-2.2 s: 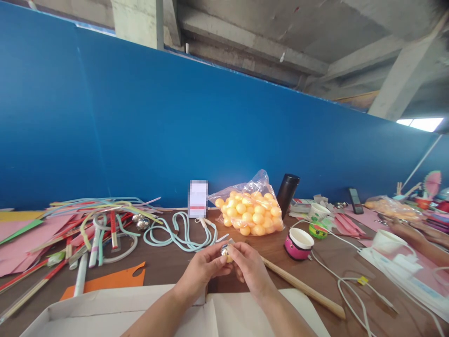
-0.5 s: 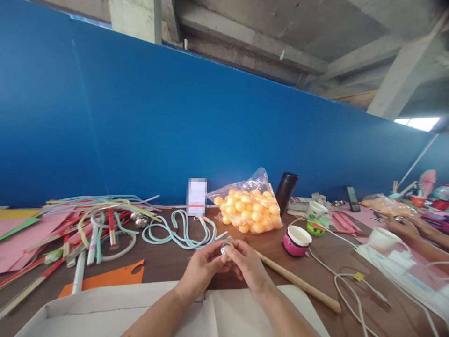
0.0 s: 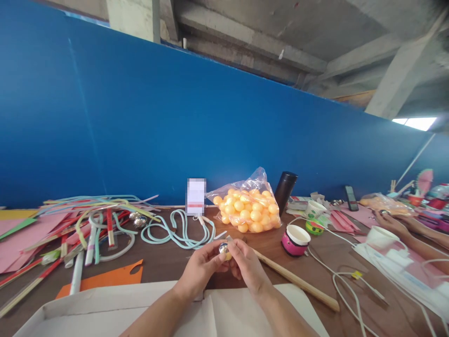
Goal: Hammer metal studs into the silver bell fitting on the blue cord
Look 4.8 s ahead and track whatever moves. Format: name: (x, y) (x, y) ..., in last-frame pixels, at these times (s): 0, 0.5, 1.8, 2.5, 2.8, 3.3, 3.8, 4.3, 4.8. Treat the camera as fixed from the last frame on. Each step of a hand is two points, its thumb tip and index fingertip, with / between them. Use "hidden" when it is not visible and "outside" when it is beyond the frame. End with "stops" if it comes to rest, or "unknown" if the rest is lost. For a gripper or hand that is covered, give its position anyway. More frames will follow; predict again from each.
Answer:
small yellow ball covered with silver studs: (224, 250) (220, 244) (212, 237) stops
small hammer with wooden handle: (280, 271) (280, 271) (240, 251) (242, 245) stops
left hand: (226, 253)/(231, 243) (218, 244)/(219, 234) (209, 237)/(210, 228) (208, 237)/(210, 227) (209, 238)/(210, 228) (208, 239)/(209, 229) (211, 241)/(212, 231) stops
right hand: (229, 242)/(227, 253) (241, 235)/(237, 236) (242, 252)/(234, 248) (244, 249)/(240, 247) (243, 250)/(239, 249) (241, 253)/(236, 246) (244, 251)/(237, 245) stops

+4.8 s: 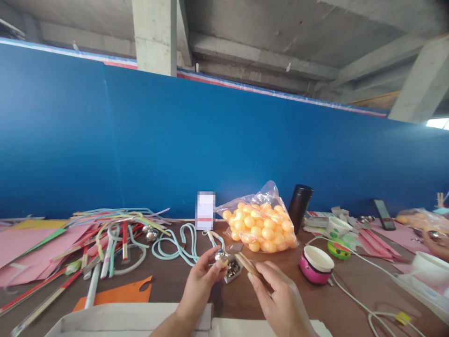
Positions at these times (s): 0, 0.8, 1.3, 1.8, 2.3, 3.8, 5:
small hammer with wooden handle: (251, 269) (251, 275) (261, 264) (285, 283) (277, 286) (288, 299) (288, 299)
right hand: (255, 275)/(250, 266) (254, 278)/(247, 271) (263, 270)/(258, 260) (284, 286)/(276, 280) (274, 280)/(271, 275) (234, 255)/(235, 259) (230, 258)/(228, 265)

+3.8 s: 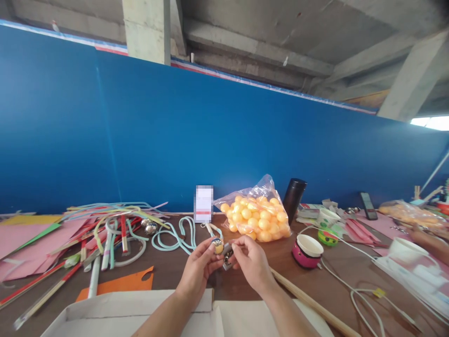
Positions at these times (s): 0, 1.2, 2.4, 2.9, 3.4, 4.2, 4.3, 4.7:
right hand: (234, 244)/(234, 248) (230, 247)/(228, 253) (226, 250)/(226, 253) stops

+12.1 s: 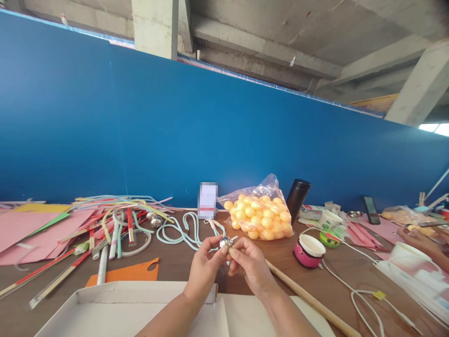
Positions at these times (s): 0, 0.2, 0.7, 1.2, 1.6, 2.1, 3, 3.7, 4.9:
small hammer with wooden handle: (285, 278) (285, 278) (285, 278) (285, 278) (276, 271) (283, 256) (262, 261) (262, 258) (259, 261)
left hand: (226, 247)/(225, 239) (226, 245)/(225, 239) (220, 239)/(223, 236) (223, 240)/(223, 237) (221, 241)/(223, 237) (220, 241)/(223, 238) (227, 242)/(227, 238) (224, 244)/(226, 238) (223, 243)/(225, 235)
right hand: (232, 247)/(234, 252) (232, 247)/(234, 252) (242, 238)/(241, 245) (250, 239)/(251, 246) (283, 274)/(277, 269) (280, 257)/(278, 255) (268, 269)/(255, 253) (268, 266)/(257, 252) (265, 271)/(254, 253)

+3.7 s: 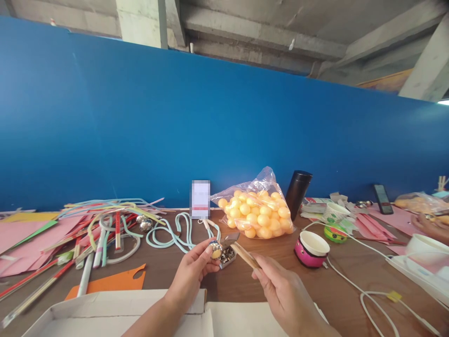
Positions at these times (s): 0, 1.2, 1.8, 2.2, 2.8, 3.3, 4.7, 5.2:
small hammer with wooden handle: (253, 263) (249, 266) (250, 265) (244, 267) (253, 262) (248, 265) stops

